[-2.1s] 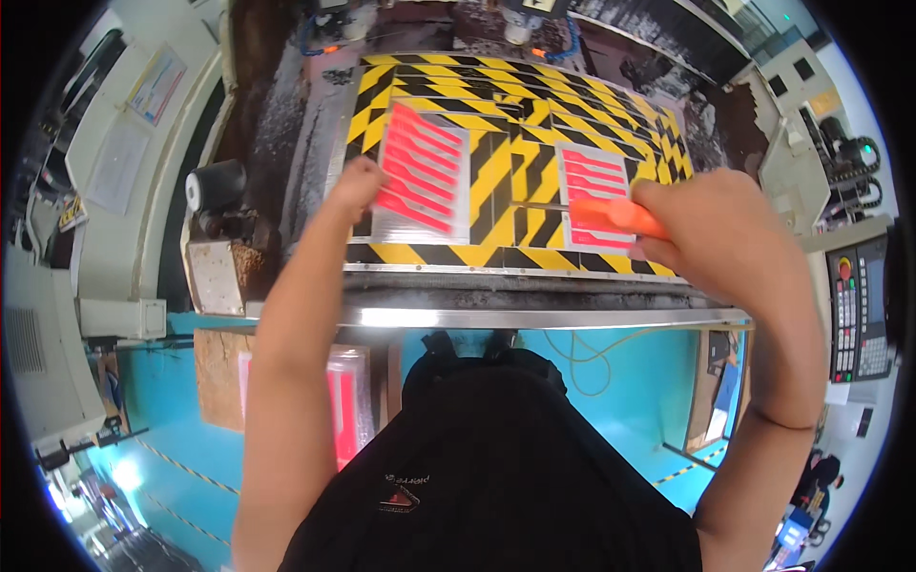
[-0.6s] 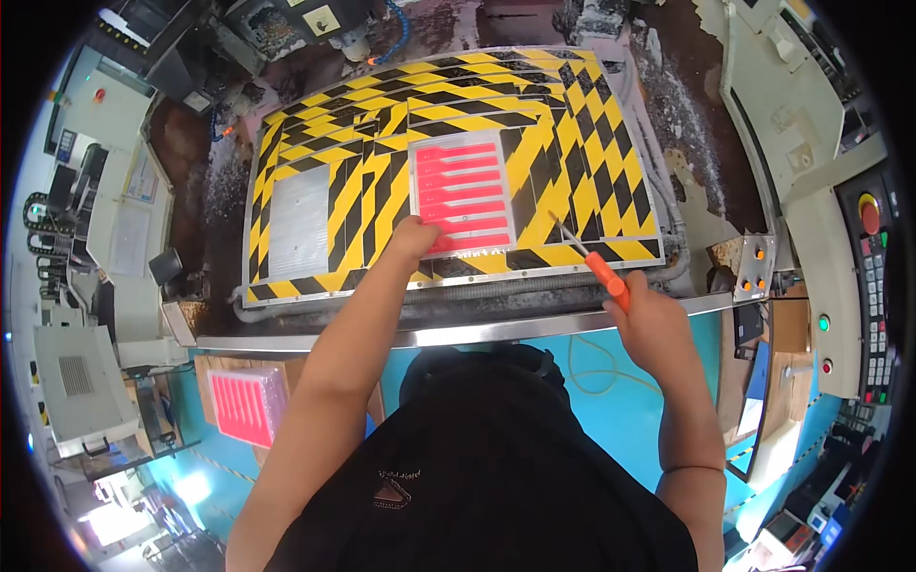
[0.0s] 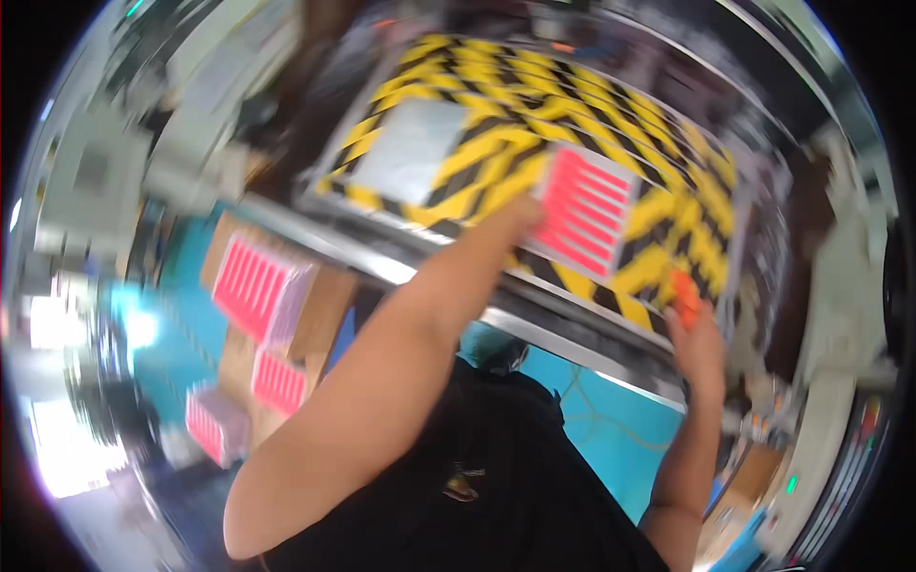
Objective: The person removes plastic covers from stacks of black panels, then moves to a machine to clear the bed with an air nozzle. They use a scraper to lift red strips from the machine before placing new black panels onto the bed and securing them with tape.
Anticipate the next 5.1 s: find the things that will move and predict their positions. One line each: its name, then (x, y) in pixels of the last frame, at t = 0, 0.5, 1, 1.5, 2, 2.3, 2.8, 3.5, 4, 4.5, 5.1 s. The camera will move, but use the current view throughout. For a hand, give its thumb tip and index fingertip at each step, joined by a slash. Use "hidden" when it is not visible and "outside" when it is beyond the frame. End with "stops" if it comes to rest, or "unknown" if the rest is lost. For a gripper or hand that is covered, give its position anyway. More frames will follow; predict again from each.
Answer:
orange air blow gun: (686, 297) (517, 316) (337, 346) (325, 392) (370, 204) (400, 217) (488, 140) (377, 207) (496, 284) (553, 271) (670, 378)
clear sheet with red strips: (584, 209) (262, 293) (285, 372) stops
clear sheet with red strips: (584, 212) (253, 300) (281, 374) hidden hidden hidden hidden hidden hidden hidden hidden
left hand: (550, 218)/(550, 211) (242, 343)/(234, 327) (294, 389)/(290, 385) (266, 301)/(268, 293) (269, 272)/(256, 253) (268, 274)/(256, 255) (269, 274)/(257, 254) (268, 274)/(257, 255) stops
right hand: (673, 314)/(691, 301) (563, 322)/(565, 323) (417, 359)/(430, 353) (363, 420)/(383, 403) (401, 234)/(435, 231) (426, 254)/(461, 251) (477, 175)/(497, 186) (410, 235)/(434, 231) (516, 333)/(543, 334) (575, 301)/(607, 309) (665, 375)/(683, 362)

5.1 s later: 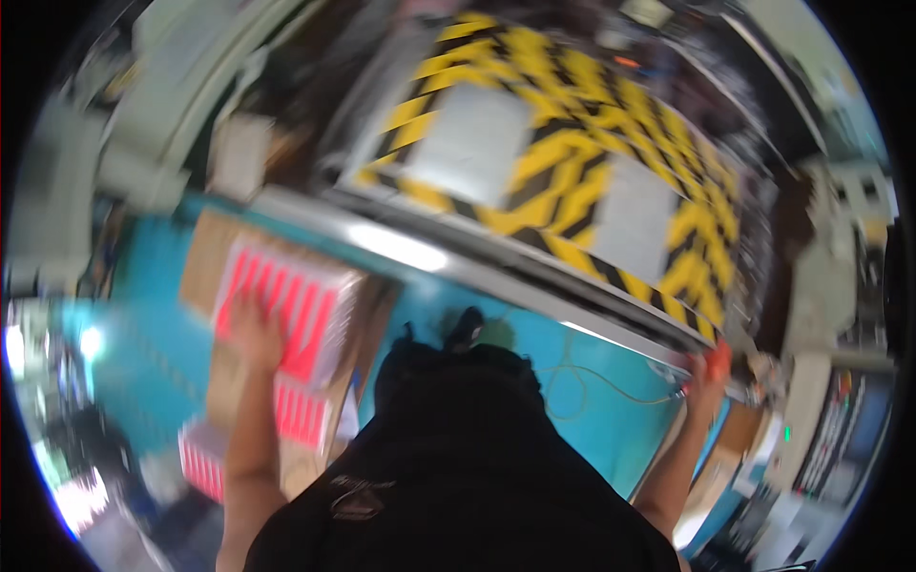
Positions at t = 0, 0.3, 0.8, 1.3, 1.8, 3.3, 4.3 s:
orange air blow gun: (717, 362) (712, 384) stops
clear sheet with red strips: (279, 310) (269, 316) (285, 315) (277, 310) (532, 205) (639, 217) (639, 217)
clear sheet with red strips: hidden hidden hidden hidden (301, 293) (470, 145) (481, 145)
left hand: (274, 310)/(251, 289) (312, 357)/(299, 324) (285, 356)/(286, 363) (272, 353)/(276, 354) (240, 308)/(220, 301) (413, 68)/(419, 67) (413, 168)/(446, 137)
right hand: (702, 357)/(712, 345) (529, 367)/(541, 353) (350, 312)/(357, 303) (352, 305)/(358, 283) (576, 266)/(575, 251) (522, 179)/(519, 167) (508, 179)/(520, 178)

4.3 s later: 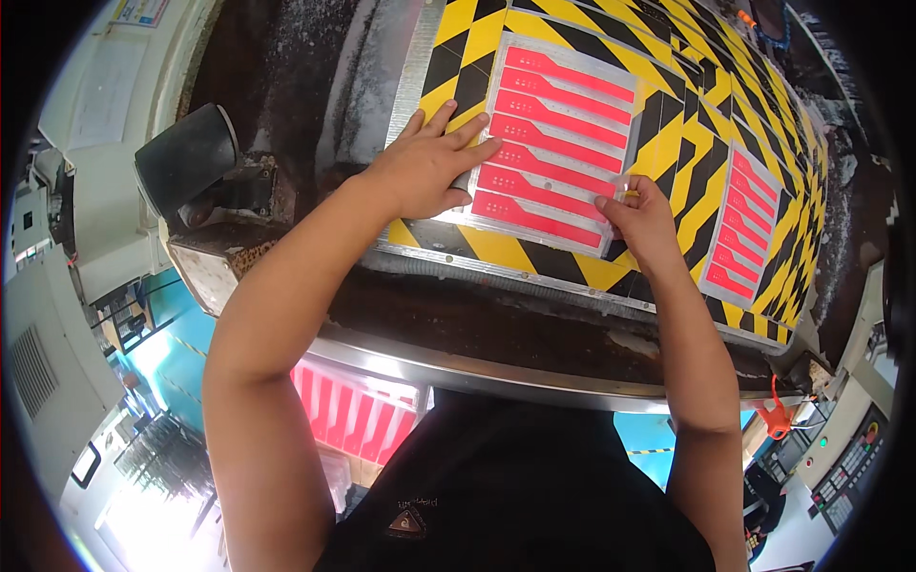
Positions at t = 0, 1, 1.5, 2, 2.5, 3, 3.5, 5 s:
right hand: (598, 197)/(610, 187) (597, 196)/(610, 187) (597, 195)/(610, 188) (597, 195)/(611, 188) (597, 195)/(610, 188) (596, 195)/(609, 188) (596, 198)/(608, 191) (588, 210)/(626, 157)

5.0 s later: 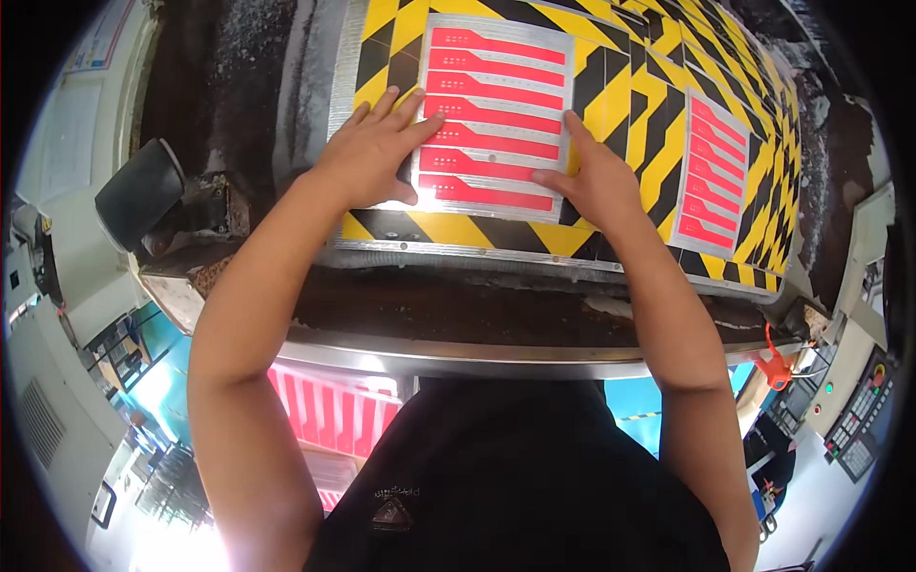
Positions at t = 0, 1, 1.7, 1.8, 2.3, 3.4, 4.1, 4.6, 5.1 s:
right hand: (539, 178)/(573, 119) (536, 183)/(572, 124) (535, 182)/(569, 123) (534, 182)/(568, 123) (539, 179)/(574, 118) (585, 198)/(612, 130) (763, 216)/(746, 203) (755, 210)/(741, 198) (727, 213)/(729, 213)

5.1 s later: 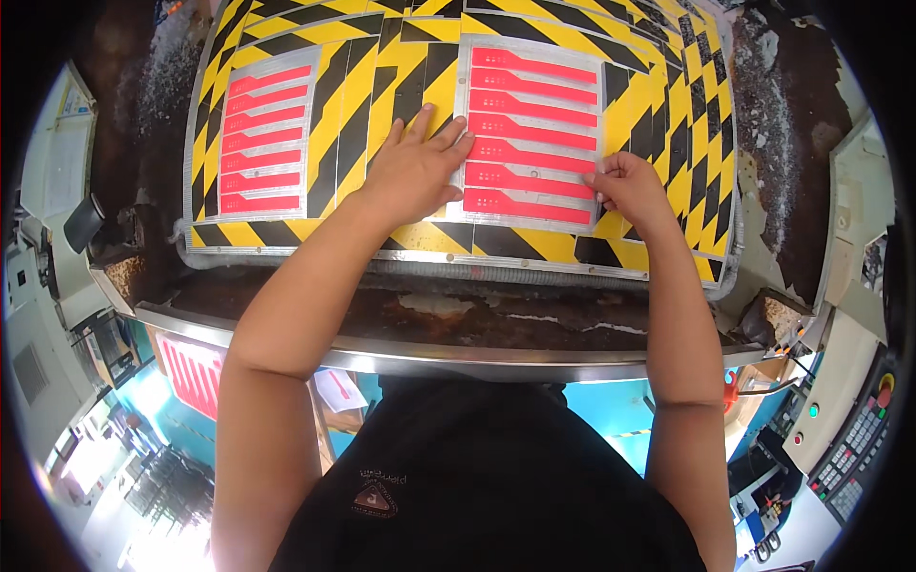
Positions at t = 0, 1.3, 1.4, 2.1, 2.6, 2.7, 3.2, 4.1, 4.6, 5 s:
right hand: (585, 175)/(596, 176) (583, 175)/(595, 177) (584, 175)/(595, 177) (583, 176)/(595, 177) (584, 177)/(596, 179) (583, 177)/(595, 179) (584, 177)/(601, 175) (583, 188)/(621, 139) (787, 339)/(806, 347) (767, 334)/(788, 349)

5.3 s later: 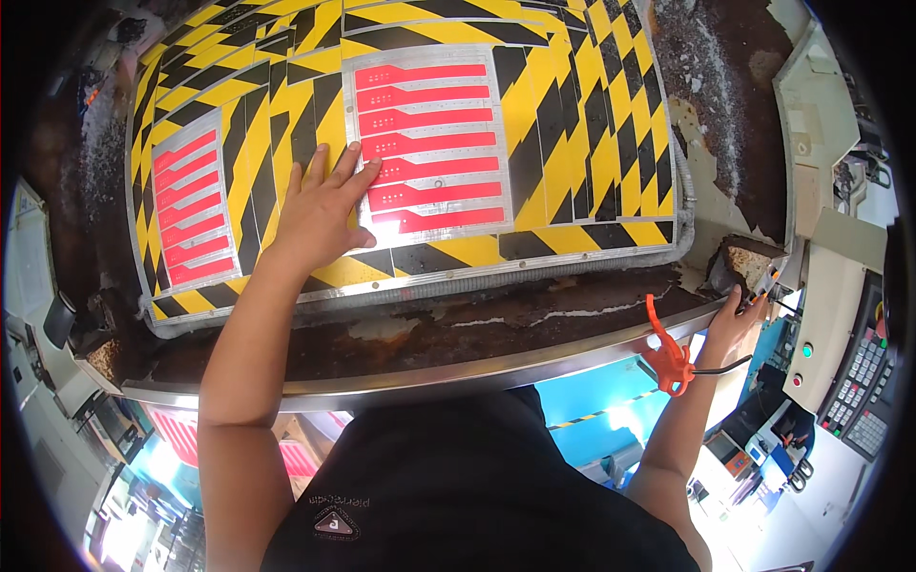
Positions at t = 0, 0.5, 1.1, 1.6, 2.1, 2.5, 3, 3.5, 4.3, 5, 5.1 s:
right hand: (739, 284)/(763, 293) (739, 284)/(763, 288) (738, 285)/(764, 287) (737, 284)/(763, 287) (740, 282)/(762, 286) (740, 282)/(762, 286) (740, 282)/(763, 286) (744, 277)/(776, 280) (616, 356)/(617, 354) (485, 431)/(489, 423) (482, 435)/(485, 426)

